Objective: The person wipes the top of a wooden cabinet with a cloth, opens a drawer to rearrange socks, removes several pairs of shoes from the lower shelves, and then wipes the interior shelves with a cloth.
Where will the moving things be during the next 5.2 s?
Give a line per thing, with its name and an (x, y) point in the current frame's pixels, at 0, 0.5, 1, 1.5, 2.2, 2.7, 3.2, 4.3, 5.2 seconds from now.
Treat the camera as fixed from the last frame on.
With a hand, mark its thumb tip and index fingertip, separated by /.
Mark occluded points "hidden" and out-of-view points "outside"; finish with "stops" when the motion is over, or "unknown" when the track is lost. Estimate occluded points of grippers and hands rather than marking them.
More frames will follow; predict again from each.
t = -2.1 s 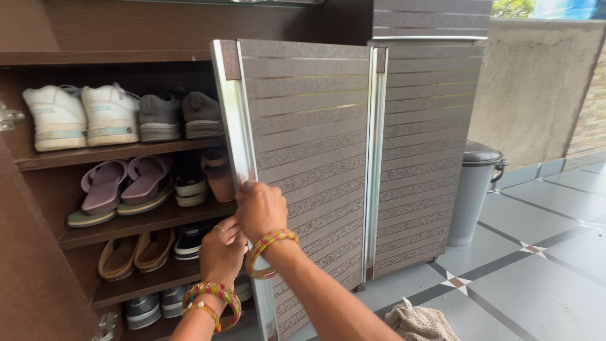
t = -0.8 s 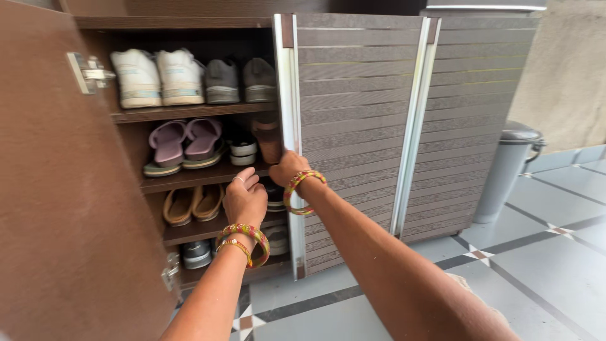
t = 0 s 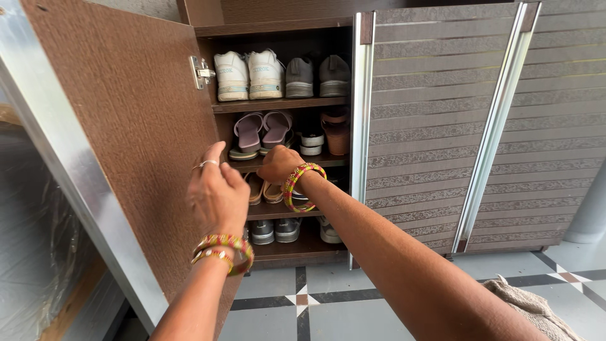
striped cabinet door with sticker: (133, 166) (133, 166) (131, 155) (192, 146) (280, 138) (302, 140) (304, 134) (307, 142) (333, 149)
left hand: (225, 165)/(220, 142) (141, 192)/(73, 158) (125, 184)/(58, 164) (203, 163)/(192, 167) (338, 144)/(328, 150) (370, 154)/(363, 150) (368, 169)/(361, 170) (366, 166)/(356, 169) (359, 168)/(356, 176)
right hand: (262, 172)/(268, 176) (196, 198)/(200, 189) (212, 189)/(212, 184) (270, 173)/(269, 173) (343, 170)/(344, 173) (380, 166)/(376, 162) (377, 167)/(378, 168) (377, 174)/(375, 165) (377, 178)/(376, 164)

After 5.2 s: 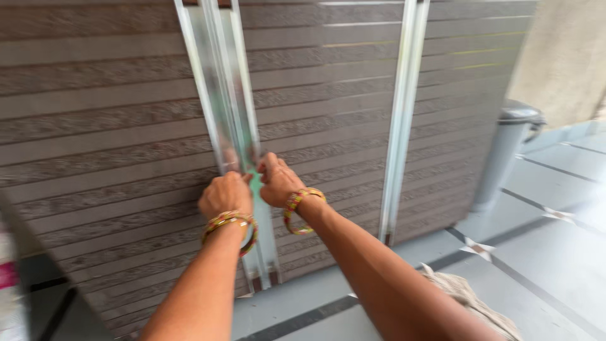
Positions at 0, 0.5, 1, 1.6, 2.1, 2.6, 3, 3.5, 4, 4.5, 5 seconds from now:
narrow striped cabinet door: (459, 114) (459, 114) (459, 114) (459, 114) (459, 114) (459, 114) (459, 114) (427, 106) (422, 107) (437, 110) (452, 122)
left hand: (241, 178)/(239, 189) (268, 186)/(263, 186) (333, 178)/(333, 162) (353, 175)/(354, 164) (382, 171)/(388, 154) (383, 175)/(388, 155) (385, 171)/(378, 154) (380, 172)/(368, 150) (370, 157)/(363, 149) (392, 168)/(381, 161) (406, 185)/(399, 180)
right hand: (268, 187)/(264, 169) (274, 180)/(269, 173) (338, 164)/(336, 154) (388, 173)/(381, 154) (402, 184)/(394, 154) (404, 166)/(387, 136) (395, 153)/(375, 143) (393, 159)/(380, 148) (407, 157)/(398, 150) (398, 185)/(405, 182) (417, 184)/(402, 168)

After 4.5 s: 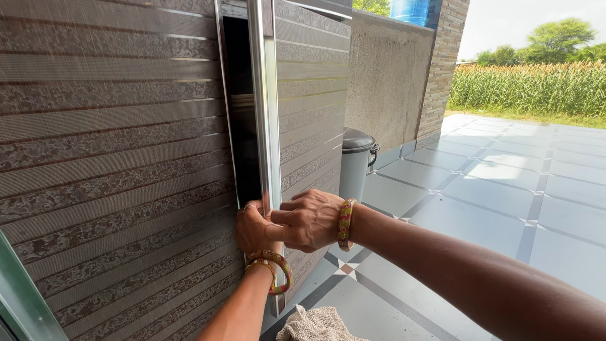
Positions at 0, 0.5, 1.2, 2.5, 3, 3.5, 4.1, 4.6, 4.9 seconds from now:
narrow striped cabinet door: (305, 147) (316, 159) (360, 145) (385, 155) (391, 144) stops
left hand: (276, 211)/(263, 206) (292, 229)/(283, 224) (376, 248)/(362, 249) (329, 212)/(322, 201) (277, 187)/(272, 178) (252, 155)/(250, 143) (245, 99)/(243, 97) (249, 111)/(241, 108) (248, 110)/(237, 113)
right hand: (279, 235)/(285, 231) (298, 229)/(279, 216) (345, 229)/(360, 219) (366, 218)/(367, 185) (278, 219)/(292, 194) (253, 196)/(266, 173) (270, 116)/(274, 100) (277, 107)/(279, 93) (258, 108)/(260, 87)

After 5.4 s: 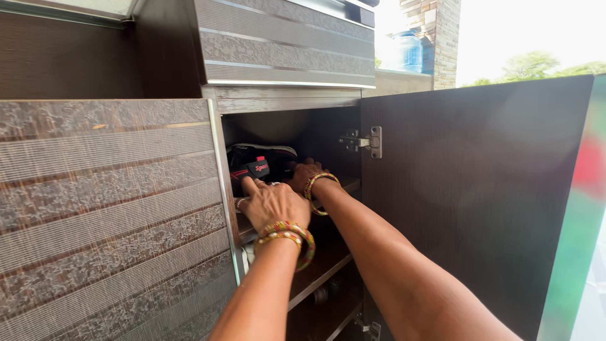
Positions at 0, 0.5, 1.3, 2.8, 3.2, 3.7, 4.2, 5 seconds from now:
black sports sandal with red logo: (250, 172) (258, 174) (379, 208) outside outside outside outside outside
black sports sandal with white sole: (276, 158) (285, 161) (403, 175) outside outside outside outside outside
left hand: (292, 197)/(282, 203) (289, 194)/(282, 197) (379, 240)/(383, 214) outside outside outside outside (452, 321)/(451, 313)
right hand: (279, 185)/(288, 165) (289, 182)/(299, 168) (385, 178)/(394, 167) outside outside outside outside outside

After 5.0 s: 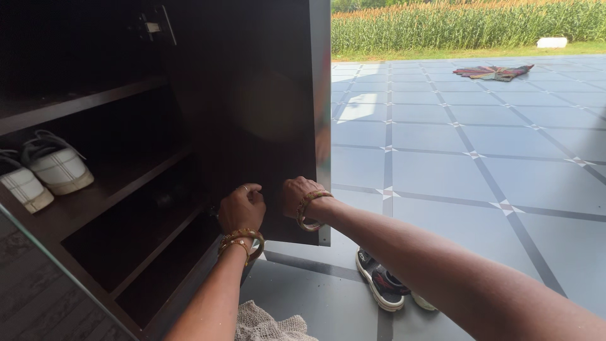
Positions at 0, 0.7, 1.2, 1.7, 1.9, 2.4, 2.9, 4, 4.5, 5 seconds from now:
pair of white lace-up shoes: (40, 172) (40, 172) (1, 155) (21, 158) (51, 166) (182, 190) (276, 244) (343, 286) (364, 292) (338, 297)
left hand: (257, 193)/(259, 187) (86, 157)/(53, 135) (55, 160)/(40, 165) (86, 154)/(52, 170) (106, 158)/(76, 167) (213, 218)/(183, 206) (275, 285)/(256, 260) (284, 276)/(294, 255) (260, 268)/(265, 250) (200, 226)/(190, 208)
right hand: (291, 205)/(294, 204) (120, 177)/(129, 172) (72, 180)/(69, 162) (126, 165)/(125, 160) (137, 163)/(136, 154) (211, 128)/(206, 127) (280, 224)/(248, 206) (344, 278)/(337, 266) (358, 272)/(351, 263) (263, 256)/(260, 252)

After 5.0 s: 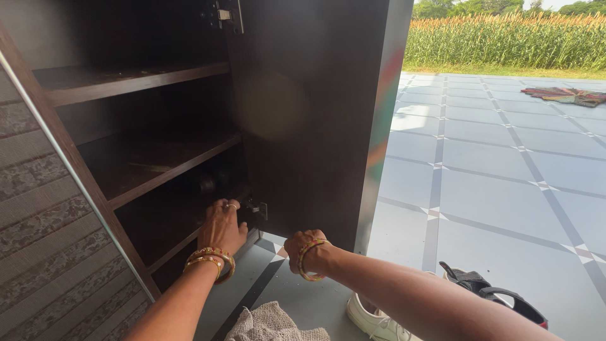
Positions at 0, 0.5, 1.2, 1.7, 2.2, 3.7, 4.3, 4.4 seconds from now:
pair of dark leather shoes: (213, 180) (213, 180) (203, 174) (201, 189) (194, 194) (278, 248) (377, 261) (397, 262)
left hand: (244, 225)/(236, 206) (214, 177)/(188, 174) (212, 186)/(186, 174) (193, 211)/(172, 193) (190, 205)/(166, 203) (239, 236)/(243, 237) (334, 247)/(340, 249) (349, 249)/(356, 252)
right hand: (300, 263)/(297, 258) (232, 218)/(238, 213) (227, 209)/(236, 208) (217, 189)/(226, 171) (196, 200)/(211, 179) (320, 278)/(309, 258) (424, 291)/(406, 262) (438, 292)/(427, 264)

